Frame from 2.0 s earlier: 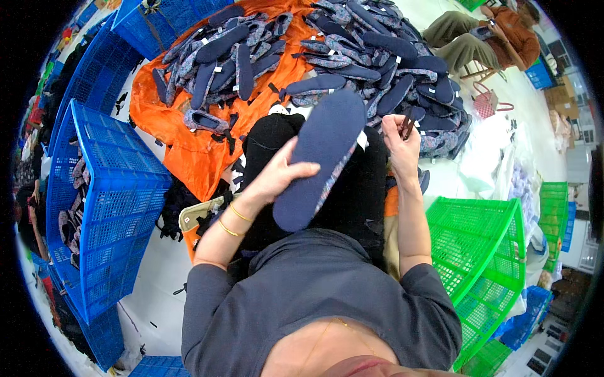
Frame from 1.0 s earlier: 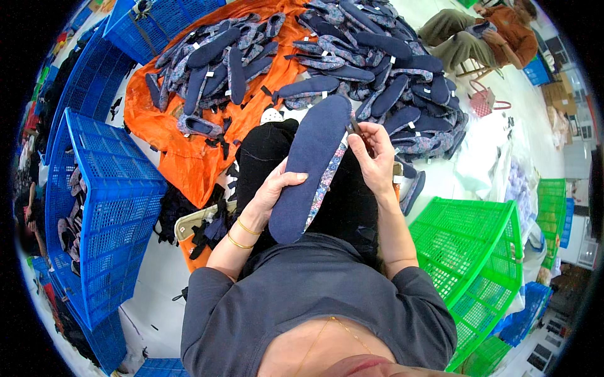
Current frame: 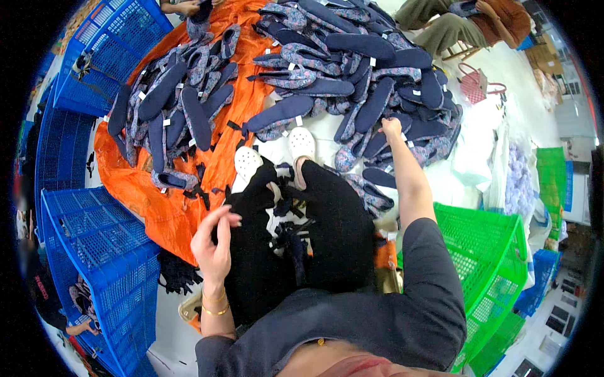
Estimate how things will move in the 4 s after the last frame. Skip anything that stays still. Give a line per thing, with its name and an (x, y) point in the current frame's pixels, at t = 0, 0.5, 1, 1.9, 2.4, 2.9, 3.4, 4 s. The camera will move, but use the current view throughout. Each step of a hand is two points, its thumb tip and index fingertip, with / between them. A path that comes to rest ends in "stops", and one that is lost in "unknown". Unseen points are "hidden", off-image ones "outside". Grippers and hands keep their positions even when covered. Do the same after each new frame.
small dark thread snips: hidden hidden hidden (333, 251) (352, 251) (339, 263) (334, 279) (326, 275)
navy-soled floral slipper: (387, 135) (377, 102) (277, 181) (306, 283) (308, 284) (304, 295) (299, 295) (296, 293)
left hand: (224, 220)/(226, 208) (230, 218)/(233, 206) (247, 213)/(237, 165) (288, 282)/(307, 259) (284, 295)/(296, 263) (293, 300)/(298, 278) (290, 290)/(295, 272) (297, 293)/(305, 276)
right hand: (382, 119)/(386, 123) (377, 111)/(381, 114) (341, 194)/(339, 180) (326, 261)/(308, 243) (327, 278)/(326, 255) (316, 284)/(315, 265) (308, 276)/(311, 273) (318, 281)/(319, 266)

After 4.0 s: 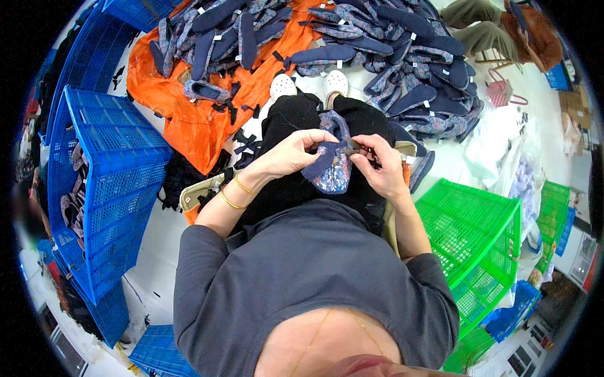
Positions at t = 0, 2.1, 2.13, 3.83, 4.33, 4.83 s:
navy-soled floral slipper: (331, 160) (332, 151) (334, 145) (317, 148) (336, 92) (356, 98)
left hand: (332, 160)/(340, 150) (303, 157)/(306, 129) (307, 151)/(308, 120) (310, 141)/(334, 138) (338, 125)/(332, 103) (338, 135)/(333, 98)
right hand: (351, 157)/(356, 140) (342, 166)/(341, 170) (342, 166)/(343, 163) (462, 126)/(467, 106) unknown

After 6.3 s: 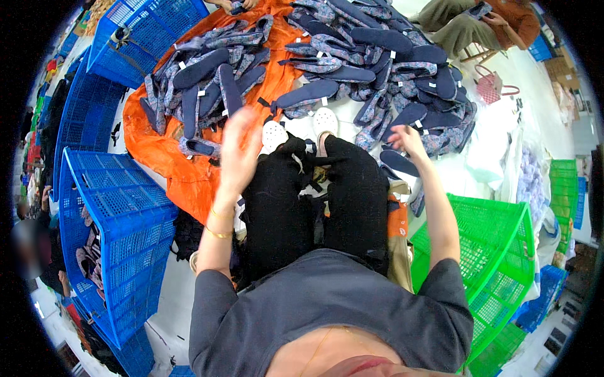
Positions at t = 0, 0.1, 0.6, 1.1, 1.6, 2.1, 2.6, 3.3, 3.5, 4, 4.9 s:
small dark thread snips: hidden hidden hidden (353, 99) (362, 140) (357, 185) (363, 176) (368, 151) (365, 189) (362, 190) (382, 179)
navy-soled floral slipper: (307, 95) (307, 95) (308, 93) (275, 82) (317, 166) (319, 223) (315, 231) (312, 229) (315, 223) (314, 225) (318, 237)
left hand: (256, 129)/(250, 113) (274, 143)/(273, 131) (250, 145)/(254, 141) (258, 96)/(253, 90) (302, 176)/(311, 164) (305, 215)/(317, 209) (327, 209)/(326, 177) (334, 192)/(333, 181) (330, 177)/(334, 167) (340, 175)/(343, 166) (332, 213)/(327, 194)
right hand: (398, 127)/(393, 130) (376, 118)/(374, 123) (329, 86)/(334, 91) (332, 101)/(344, 113) (346, 147)/(336, 135) (337, 207)/(330, 185) (334, 185)/(335, 176) (365, 164)/(370, 142) (355, 196)/(361, 178) (340, 195)/(353, 180) (367, 185)/(368, 184)

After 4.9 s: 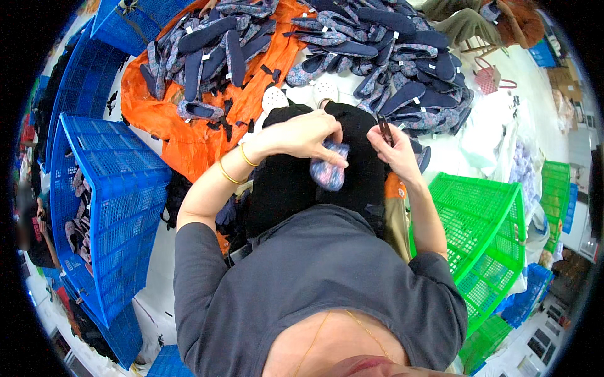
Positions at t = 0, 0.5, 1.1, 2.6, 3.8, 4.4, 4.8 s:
small dark thread snips: (385, 131) (356, 122) (343, 125) (364, 107) (426, 112) (432, 105) (437, 100)
navy-soled floral slipper: (329, 166) (322, 134) (318, 131) (309, 136) (213, 11) hidden hidden
navy-soled floral slipper: hidden hidden hidden (411, 138) (411, 138) (407, 136) (400, 56)
left hand: (338, 155)/(333, 139) (315, 133)/(310, 121) (314, 138)/(307, 128) (310, 131)/(320, 117) (218, 38)/(209, 33) (281, 85)/(285, 80) (307, 79)/(309, 71)
right hand: (370, 135)/(371, 136) (351, 131)/(352, 112) (335, 126)/(339, 118) (362, 116)/(363, 101) (416, 111)/(413, 117) (386, 136)/(384, 130) (422, 98)/(420, 105)

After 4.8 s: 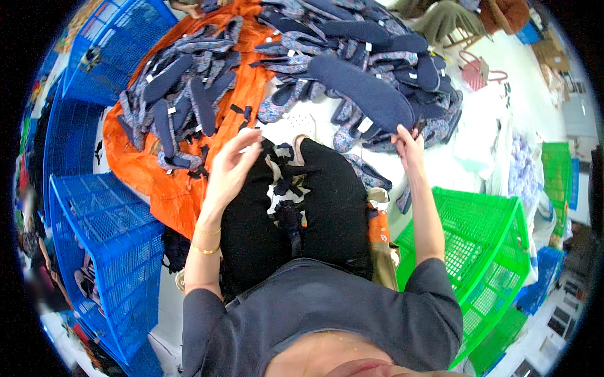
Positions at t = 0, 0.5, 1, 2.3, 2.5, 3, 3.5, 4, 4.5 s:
small dark thread snips: (418, 127) (384, 170) (319, 202) (329, 200) (325, 224) (315, 225) (342, 221) (309, 223) (307, 224)
navy-soled floral slipper: (363, 92) (208, 214) (273, 274) (269, 277) (271, 276) (269, 275) (269, 288) (261, 279) (266, 272)
left hand: (255, 148)/(259, 134) (251, 185)/(240, 160) (288, 242)/(285, 228) (281, 253)/(298, 225) (280, 253)/(298, 226) (281, 255)/(298, 228) (277, 244)/(293, 240) (275, 221)/(282, 207) (282, 221)/(289, 204)
right hand: (400, 127)/(399, 136) (356, 178)/(349, 170) (307, 209)/(295, 201) (325, 212)/(324, 194) (312, 230)/(313, 211) (311, 229)/(312, 217) (328, 225)/(330, 207) (300, 234)/(304, 212) (292, 237)/(300, 215)

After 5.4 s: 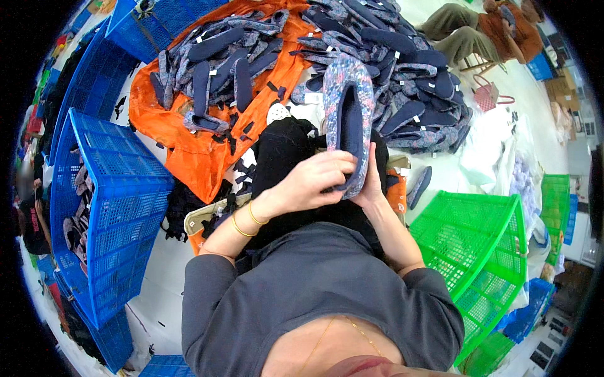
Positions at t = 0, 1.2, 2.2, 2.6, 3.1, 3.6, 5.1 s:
small dark thread snips: hidden (346, 116) (429, 131) (422, 127) (411, 119) (393, 108) (352, 136)
navy-soled floral slipper: (347, 123) (319, 153) (211, 23) (217, 40) stops
navy-soled floral slipper: hidden hidden (384, 155) (378, 165) (396, 136) (337, 119) (324, 159)
left hand: (344, 191)/(339, 183) (313, 164)/(322, 142) (232, 52)/(240, 48) (271, 95)/(277, 92) (316, 100)/(318, 93) (366, 135)/(357, 116) (333, 125)/(337, 117)
right hand: (377, 144)/(337, 145) (343, 128)/(348, 113) (423, 129)/(419, 133) (394, 172)/(397, 174) (405, 142)/(406, 144) (379, 109)/(377, 107) (342, 143)/(345, 128)

